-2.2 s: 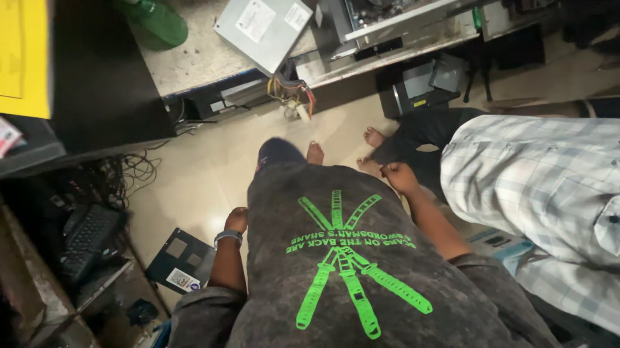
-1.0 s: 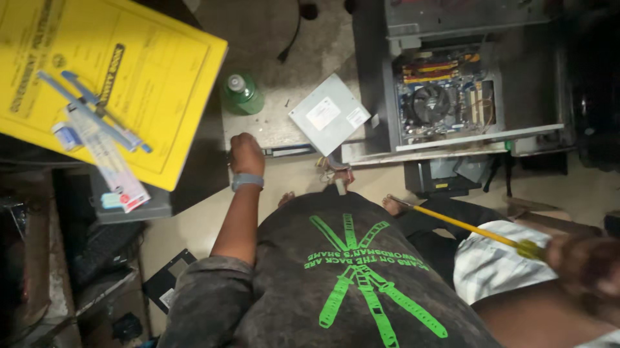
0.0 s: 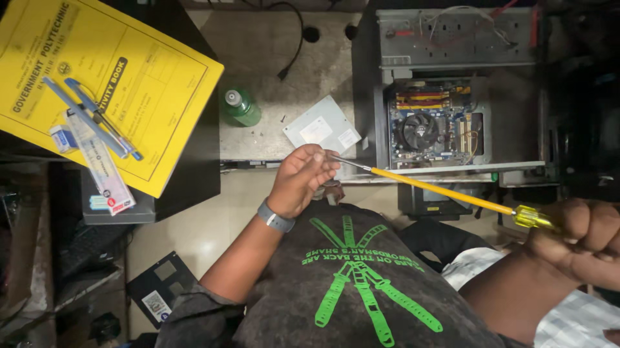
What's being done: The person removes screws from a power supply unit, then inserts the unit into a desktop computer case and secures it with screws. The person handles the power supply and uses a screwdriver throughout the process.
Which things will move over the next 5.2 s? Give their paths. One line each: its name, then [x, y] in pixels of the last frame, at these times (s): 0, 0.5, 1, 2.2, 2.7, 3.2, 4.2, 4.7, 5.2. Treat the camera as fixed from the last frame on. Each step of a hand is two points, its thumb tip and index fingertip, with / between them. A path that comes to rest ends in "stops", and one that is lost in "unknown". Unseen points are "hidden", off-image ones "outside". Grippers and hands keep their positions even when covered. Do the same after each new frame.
long yellow screwdriver: [450, 194] [442, 193] [421, 177] [352, 155] [315, 155] [308, 151] [293, 146] [290, 145] [299, 129]
left hand: [317, 156]/[323, 154] [312, 154]/[315, 150] [301, 144]/[305, 139] [285, 142]/[286, 137] [297, 143]/[299, 141] [299, 142]/[303, 140] [300, 140]/[302, 139] [301, 140]/[305, 139] [294, 147]/[286, 130]
right hand: [610, 246]/[612, 256] [598, 246]/[597, 257] outside/[575, 225] [520, 160]/[481, 180] [420, 183]/[410, 191] [394, 178]/[394, 185] [364, 168]/[370, 177] [360, 158]/[365, 170] [302, 102]/[310, 110]

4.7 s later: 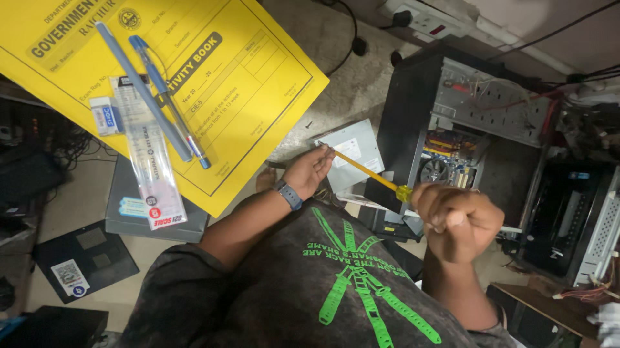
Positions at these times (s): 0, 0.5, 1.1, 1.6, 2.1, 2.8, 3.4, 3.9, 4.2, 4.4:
long yellow screwdriver: [370, 174] [371, 156] [394, 130] [385, 135] [391, 126] [396, 119] [394, 120] [402, 120] [387, 125] [392, 123]
left hand: [323, 149]/[326, 149] [339, 163]/[337, 145] [367, 142]/[374, 130] [372, 141]/[375, 132] [371, 141]/[383, 119] [386, 143]/[378, 119] [387, 141]/[382, 117] [379, 135]/[394, 115] [383, 139]/[388, 113] [375, 138]/[380, 122]
right hand: [458, 216]/[443, 222] [418, 146]/[416, 152] [408, 148]/[424, 123] [383, 163]/[419, 149] [382, 159]/[418, 141] [377, 112]/[422, 121] [378, 94]/[418, 118] [393, 131]/[415, 103] [377, 131]/[412, 124] [386, 136]/[416, 124]

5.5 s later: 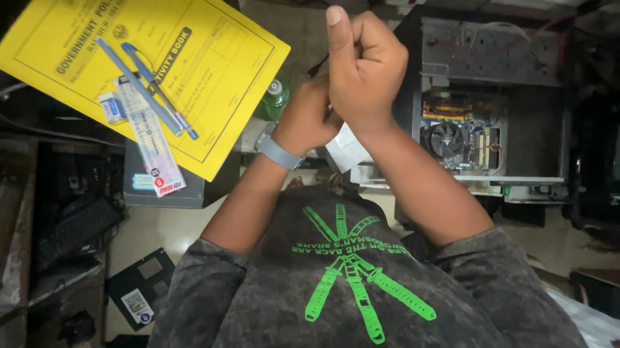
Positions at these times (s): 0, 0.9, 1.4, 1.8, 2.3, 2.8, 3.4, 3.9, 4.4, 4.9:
grey metal power supply unit: [347, 148] [347, 148] [347, 148] [347, 148] [372, 117] [376, 120] [347, 131] [328, 133] [333, 131] [323, 137]
long yellow screwdriver: hidden [410, 132] [423, 178] [435, 178] [434, 175] [458, 176] [463, 178] [439, 183] [435, 187] [412, 160]
left hand: [345, 105]/[347, 87] [269, 144]/[268, 138] [271, 136]/[267, 123] [268, 141]/[263, 126] [350, 149]/[341, 116] [364, 159]/[358, 103] [330, 165]/[311, 133] [326, 167]/[308, 127] [342, 158]/[337, 123] [343, 164]/[352, 158]
right hand: [334, 17]/[347, 58] [528, 133]/[511, 156] [554, 189]/[520, 205] [559, 197]/[524, 213] [538, 202]/[517, 216] [555, 206]/[531, 217] [582, 219]/[550, 225] [548, 219]/[525, 224] [555, 227]/[529, 231] [478, 242]/[467, 236]

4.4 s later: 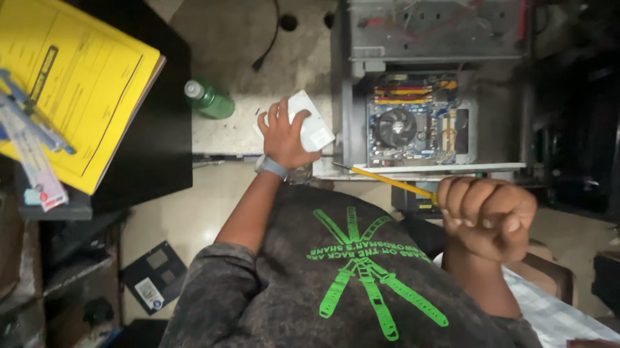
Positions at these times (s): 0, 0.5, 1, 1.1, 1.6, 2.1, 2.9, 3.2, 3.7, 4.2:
grey metal power supply unit: [299, 124] [289, 131] [305, 125] [311, 123] [327, 119] [324, 121] [330, 138] [321, 134] [306, 134] [300, 136]
long yellow screwdriver: [392, 182] [362, 157] [260, 148] [259, 161] [265, 164] [273, 123] [292, 124] [286, 110] [273, 102] [273, 101]
left hand: [316, 150]/[307, 114] [309, 159]/[323, 151] [265, 152]/[273, 149] [264, 159]/[270, 160] [266, 184]/[264, 173] [295, 159]/[278, 132] [313, 170]/[300, 131] [312, 168]/[290, 124] [301, 161]/[283, 117] [310, 159]/[282, 118]
right hand: [513, 223]/[491, 226] [429, 243]/[422, 235] [293, 149]/[322, 92] [294, 154]/[324, 87] [298, 136]/[323, 80] [312, 159]/[341, 116] [321, 179]/[374, 126] [312, 164]/[358, 127] [318, 164]/[321, 120] [319, 155]/[309, 109]

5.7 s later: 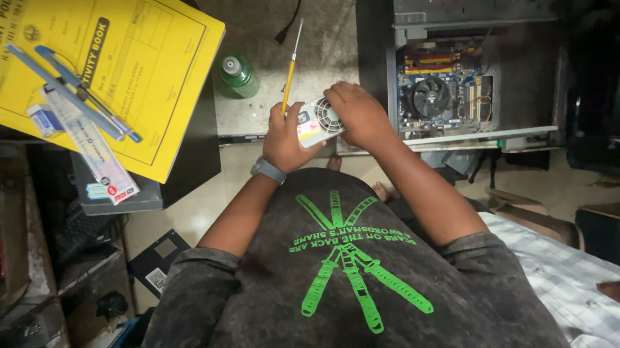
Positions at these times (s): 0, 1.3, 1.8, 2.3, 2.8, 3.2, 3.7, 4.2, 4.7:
grey metal power supply unit: [320, 120] [308, 129] [302, 128] [302, 128] [285, 132] [290, 138] [298, 142] [272, 140] [277, 163]
long yellow screwdriver: [289, 85] [245, 116] [302, 107] [403, 86] [371, 91] [353, 97] [341, 99] [337, 109] [345, 76]
left hand: [321, 144]/[299, 102] [268, 152]/[275, 124] [334, 152]/[341, 126] [289, 168]/[249, 124] [289, 159]/[255, 112] [288, 157]/[265, 124] [295, 160]/[279, 135] [283, 169]/[259, 136] [282, 188]/[257, 153]
right hand: [342, 130]/[327, 93] [330, 155]/[328, 98] [354, 193]/[349, 177] [415, 157]/[413, 154] [398, 155]/[395, 151] [385, 163]/[382, 160] [379, 166]/[375, 163] [358, 164]/[364, 142] [343, 129]/[348, 101]

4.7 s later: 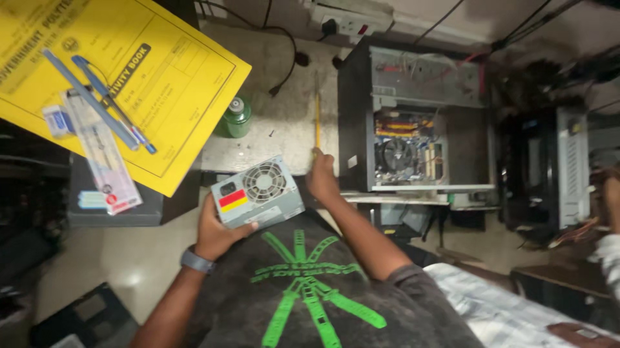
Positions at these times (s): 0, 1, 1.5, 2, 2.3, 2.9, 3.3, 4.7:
grey metal power supply unit: [258, 194] [343, 183] [377, 165] [325, 156] [351, 184] [365, 205] [361, 201] [382, 192]
long yellow screwdriver: [318, 126] [344, 116] stops
left hand: [254, 224]/[232, 188] [295, 209]/[293, 182] [317, 195]/[299, 141] [262, 209]/[260, 184] [278, 223]/[280, 198] [318, 247]/[321, 206] [294, 246]/[299, 215] [281, 247]/[279, 221]
right hand: [312, 173]/[317, 148] [357, 228]/[358, 178] [385, 200]/[365, 163] [335, 189]/[334, 156] [350, 228]/[358, 167] [375, 235]/[370, 165] [390, 235]/[366, 164] [416, 197]/[371, 161]

